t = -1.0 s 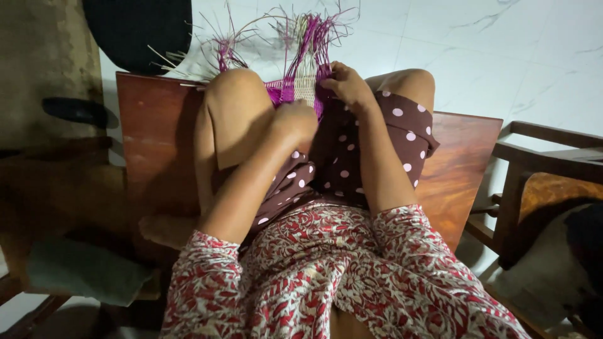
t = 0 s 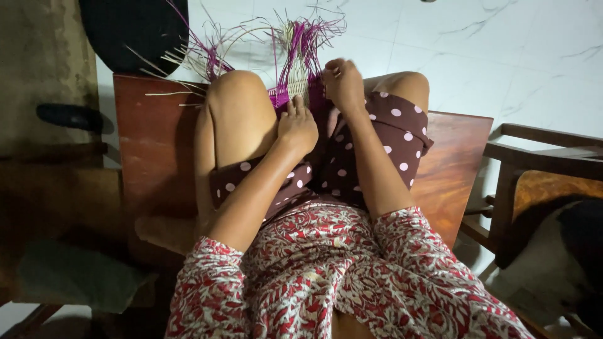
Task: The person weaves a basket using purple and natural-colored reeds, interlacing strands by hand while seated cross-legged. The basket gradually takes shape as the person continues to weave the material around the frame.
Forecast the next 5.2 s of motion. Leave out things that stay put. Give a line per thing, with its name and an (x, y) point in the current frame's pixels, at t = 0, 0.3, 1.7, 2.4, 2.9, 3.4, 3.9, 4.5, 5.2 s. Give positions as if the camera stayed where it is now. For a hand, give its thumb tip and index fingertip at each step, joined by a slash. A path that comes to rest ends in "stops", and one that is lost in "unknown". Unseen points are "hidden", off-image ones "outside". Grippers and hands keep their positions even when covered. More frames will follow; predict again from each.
purple and natural woven reed basket: (300, 90) (293, 89) (293, 90) (287, 93) (282, 96) (283, 96) (296, 105) (296, 105) (301, 105)
left hand: (303, 126)/(304, 104) (311, 126)/(306, 105) (308, 122)/(309, 103) (308, 132)/(301, 111) (311, 141)/(301, 117) (315, 152)/(300, 116) (282, 78)/(275, 69) (299, 69)/(294, 72) (298, 70)/(303, 70)
right hand: (329, 73)/(325, 69) (310, 68)/(308, 75) (313, 81)/(317, 83) (304, 85)/(303, 77) (288, 88)/(297, 87) (281, 67)/(278, 73) (306, 78)/(310, 89) (312, 84)/(306, 88) (318, 102)/(319, 105)

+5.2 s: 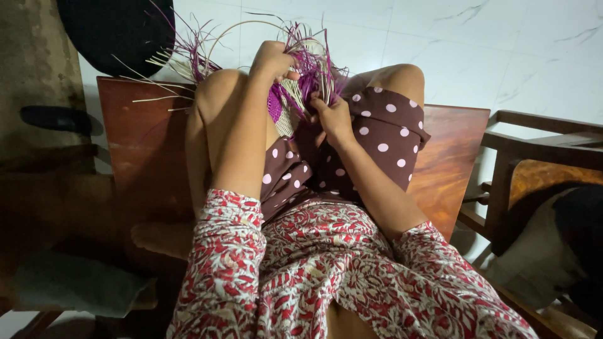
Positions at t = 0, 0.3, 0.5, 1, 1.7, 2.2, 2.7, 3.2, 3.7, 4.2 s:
purple and natural woven reed basket: (294, 100) (290, 101) (286, 102) (285, 102) (286, 97) (293, 96) (294, 99) (292, 101) (288, 87) (289, 93)
left hand: (289, 63)/(295, 63) (293, 63)/(294, 61) (290, 78)/(290, 76) (282, 77)/(279, 76) (286, 81)/(274, 77) (310, 65)/(302, 70) (281, 12)/(278, 18) (285, 20)/outside (327, 106)/(324, 108) (300, 104)/(311, 119)
right hand: (312, 96)/(312, 100) (297, 83)/(296, 93) (286, 83)/(287, 94) (288, 83)/(292, 101) (290, 94)/(289, 104) (304, 95)/(301, 96) (329, 101)/(327, 102) (338, 99)/(329, 103) (344, 79)/(342, 91) (315, 75)/(319, 92)

